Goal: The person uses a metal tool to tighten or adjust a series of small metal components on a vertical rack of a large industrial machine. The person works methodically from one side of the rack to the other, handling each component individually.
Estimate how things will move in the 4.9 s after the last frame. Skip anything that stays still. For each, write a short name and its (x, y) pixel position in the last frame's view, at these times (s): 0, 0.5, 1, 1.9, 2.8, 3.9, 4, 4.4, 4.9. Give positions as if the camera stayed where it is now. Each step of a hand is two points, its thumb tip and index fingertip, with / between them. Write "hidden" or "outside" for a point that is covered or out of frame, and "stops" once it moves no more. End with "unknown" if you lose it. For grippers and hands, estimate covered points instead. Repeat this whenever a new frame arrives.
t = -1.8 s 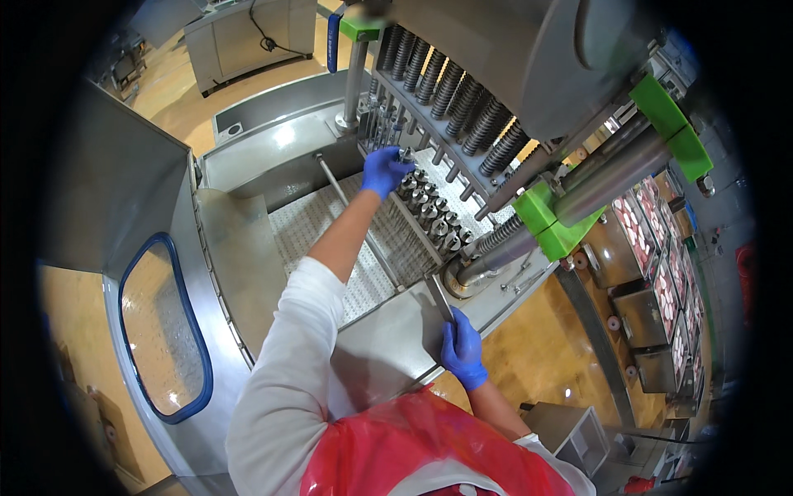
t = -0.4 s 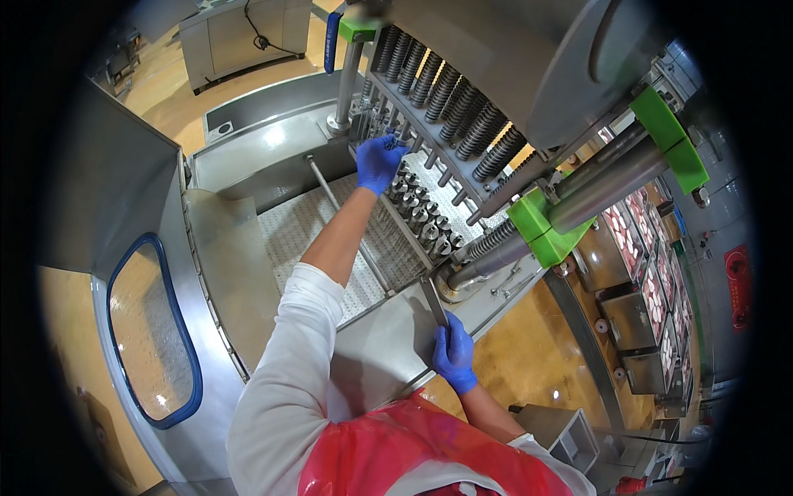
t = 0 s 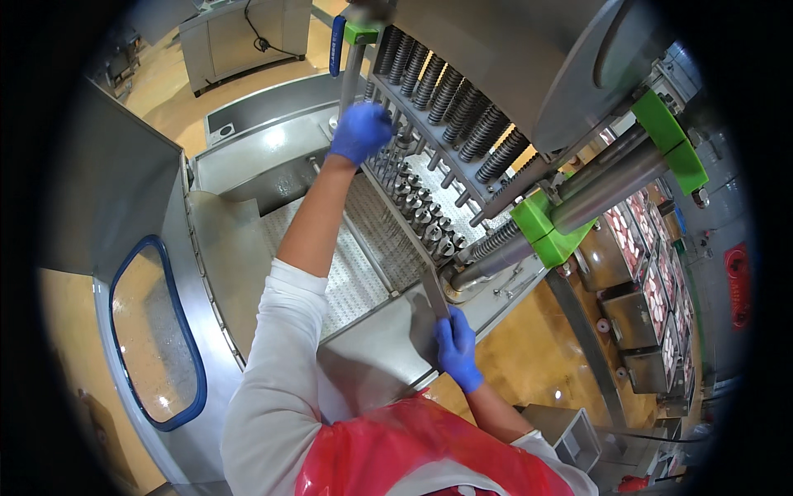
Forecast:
flat metal wrench: (435, 295) hidden hidden (450, 309) (446, 321) (449, 320) (449, 320) (392, 221) (405, 240)
steel needle holder: hidden hidden hidden (391, 191) (404, 165) (407, 159) (407, 160) hidden hidden
left hand: (405, 119)/(394, 114) (435, 88)/(426, 77) (434, 90)/(425, 80) (398, 198)/(389, 184) (409, 169)/(401, 157) (416, 161)/(409, 155) (415, 163)/(409, 157) (453, 91)/(443, 77) (452, 95)/(442, 80)
right hand: (433, 322)/(433, 307) (366, 178)/(369, 184) (367, 155)/(370, 164) (436, 323)/(442, 311) (436, 329)/(443, 320) (438, 327)/(444, 319) (438, 328)/(444, 319) (380, 236)/(382, 243) (381, 166)/(385, 177)

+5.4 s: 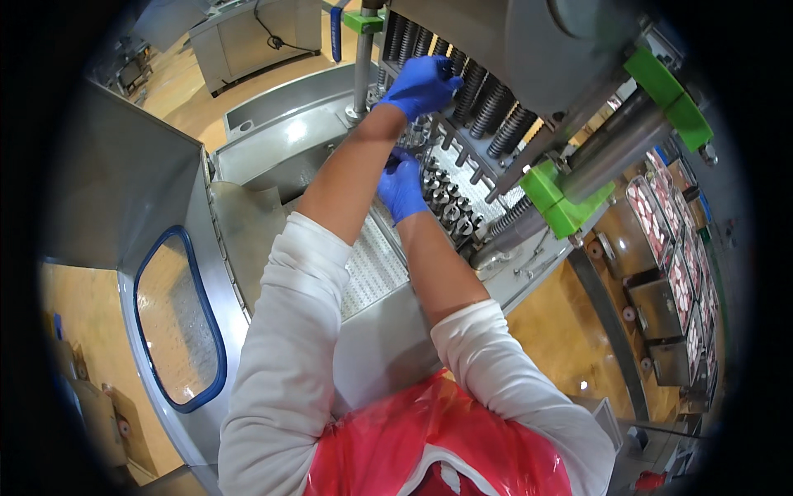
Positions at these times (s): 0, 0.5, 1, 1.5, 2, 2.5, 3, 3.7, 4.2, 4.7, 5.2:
flat metal wrench: (439, 240) (452, 260) (489, 289) (482, 285) (484, 290) (463, 266) hidden hidden (465, 291) (489, 292) (480, 291)
steel needle holder: hidden hidden hidden hidden hidden hidden hidden hidden (425, 195) (441, 181) (459, 171)
left hand: (463, 79)/(452, 64) (424, 147)/(418, 132) (442, 174)/(433, 169) (444, 164)/(435, 155) (444, 161)/(435, 152) (433, 149)/(426, 140) (478, 99)/(469, 86) (475, 96)/(470, 81) (433, 196)/(426, 182) (439, 190)/(431, 179) (462, 180)/(450, 165)
right hand: (394, 146)/(398, 151) (432, 277)/(436, 273) (467, 300)/(473, 296) (463, 300)/(471, 295) (465, 300)/(471, 297) (445, 288)/(450, 286) (407, 175)/(409, 182) (408, 160)/(412, 164) (445, 306)/(451, 296) (464, 305)/(473, 300) (463, 308)/(471, 302)

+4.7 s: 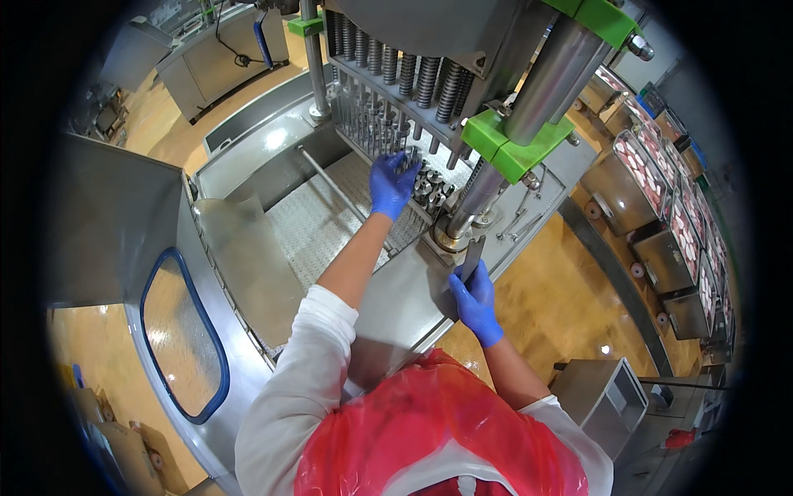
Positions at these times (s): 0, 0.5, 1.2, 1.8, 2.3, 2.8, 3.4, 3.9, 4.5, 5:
flat metal wrench: (472, 259) (465, 260) (464, 263) (461, 268) (403, 177) (428, 212) (458, 256) (471, 262) stops
steel needle holder: (410, 159) (425, 146) (418, 149) (418, 142) (416, 155) hidden hidden hidden hidden hidden
steel needle holder: hidden hidden hidden hidden hidden hidden (414, 186) (424, 171) (430, 161) (432, 157)
left hand: (410, 167)/(400, 158) (429, 153)/(416, 142) (421, 155)/(413, 144) (425, 148)/(418, 142) (440, 88)/(432, 72) (436, 86)/(429, 75) (417, 182)/(407, 175) (428, 179)/(416, 171) (440, 169)/(435, 162) (444, 166)/(432, 160)
right hand: (449, 276)/(457, 271) (450, 280)/(457, 273) (449, 280)/(457, 274) (447, 281)/(456, 270) (385, 189)/(389, 197) (388, 155)/(395, 156) (437, 267)/(446, 260) (448, 271)/(459, 263) stops

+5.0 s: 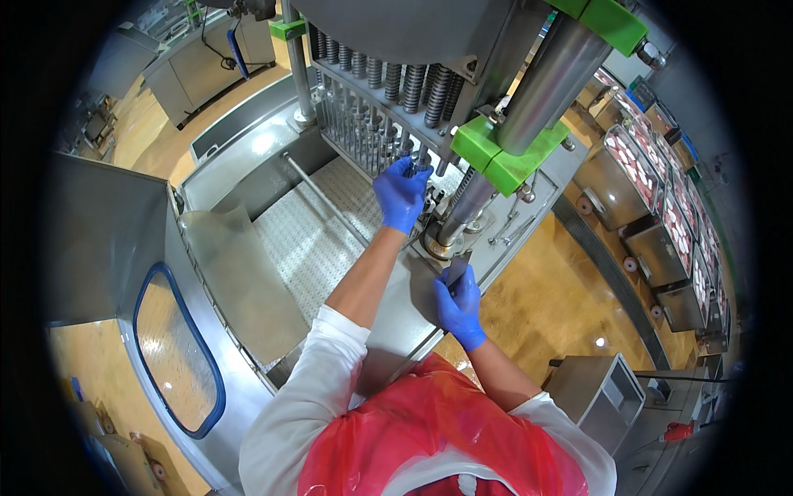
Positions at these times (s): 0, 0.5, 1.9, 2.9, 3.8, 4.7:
flat metal wrench: (456, 270) (410, 225) (427, 184) (449, 258) stops
steel needle holder: hidden hidden (414, 179) (351, 147) (400, 166) (414, 185)
left hand: (430, 172)/(418, 165) (409, 162)/(394, 152) (420, 185)/(416, 178) (373, 157)/(366, 152) (417, 175)/(401, 152) (420, 186)/(408, 184)
right hand: (437, 283)/(446, 274) (390, 265)/(397, 260) (431, 220)/(439, 204) (452, 285)/(453, 270) stops

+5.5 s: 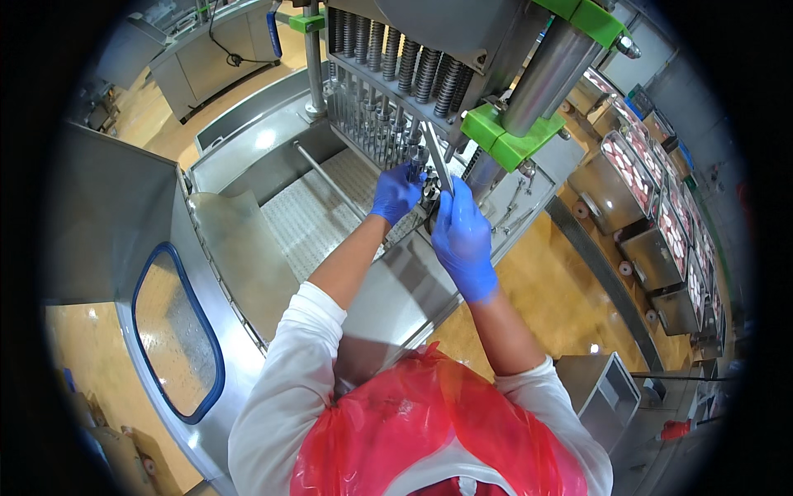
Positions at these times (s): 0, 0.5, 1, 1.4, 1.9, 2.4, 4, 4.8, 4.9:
flat metal wrench: (437, 157) (435, 159) (455, 245) (455, 245) (460, 251) (412, 207) hidden (401, 206) (403, 219)
steel needle holder: (418, 172) (422, 175) (424, 159) (425, 159) (428, 156) stops
left hand: (424, 176)/(420, 171) (431, 179)/(425, 171) (434, 166)/(427, 157) (432, 167)/(427, 158) (437, 161)/(433, 154) (449, 92)/(439, 77) (453, 100)/(442, 93) (444, 97)/(434, 87) (439, 97)/(430, 88)
right hand: (442, 202)/(449, 184) (440, 192)/(446, 184) (457, 271)/(458, 260) (457, 272)/(458, 259) (460, 273)/(461, 261) (410, 229)/(408, 233) (398, 165)/(400, 169) (388, 227)/(392, 227) (388, 248)/(393, 247)

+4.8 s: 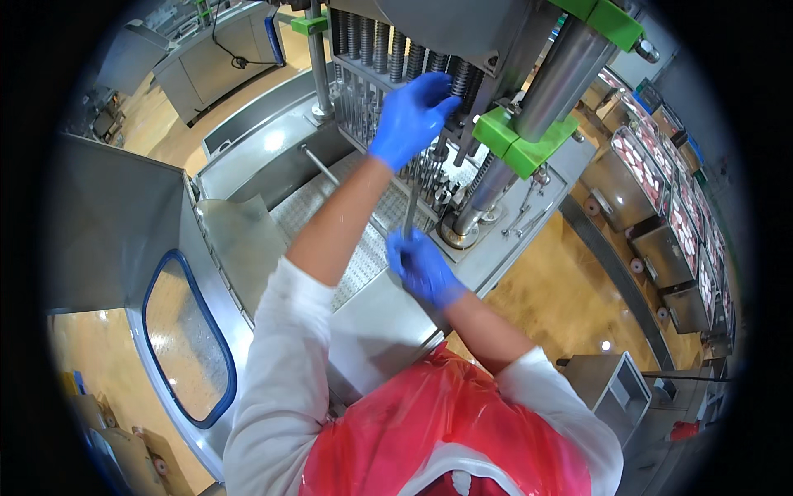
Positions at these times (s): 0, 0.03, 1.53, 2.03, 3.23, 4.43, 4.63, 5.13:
flat metal wrench: (411, 211) (414, 223) (484, 248) (481, 253) (469, 255) (471, 187) (461, 173) (461, 190)
left hand: (453, 98)/(442, 87) (447, 98)/(438, 89) (459, 184)/(446, 174) (456, 183)/(450, 175) (458, 183)/(450, 172) (459, 185)/(458, 183) (452, 185)/(452, 179) (459, 187)/(456, 180)
right hand: (399, 232)/(403, 232) (399, 254)/(403, 252) (465, 271)/(472, 266) (464, 271)/(474, 264) (459, 272)/(469, 264) (478, 217)/(485, 214) (467, 212)/(474, 218) (468, 215)/(477, 226)

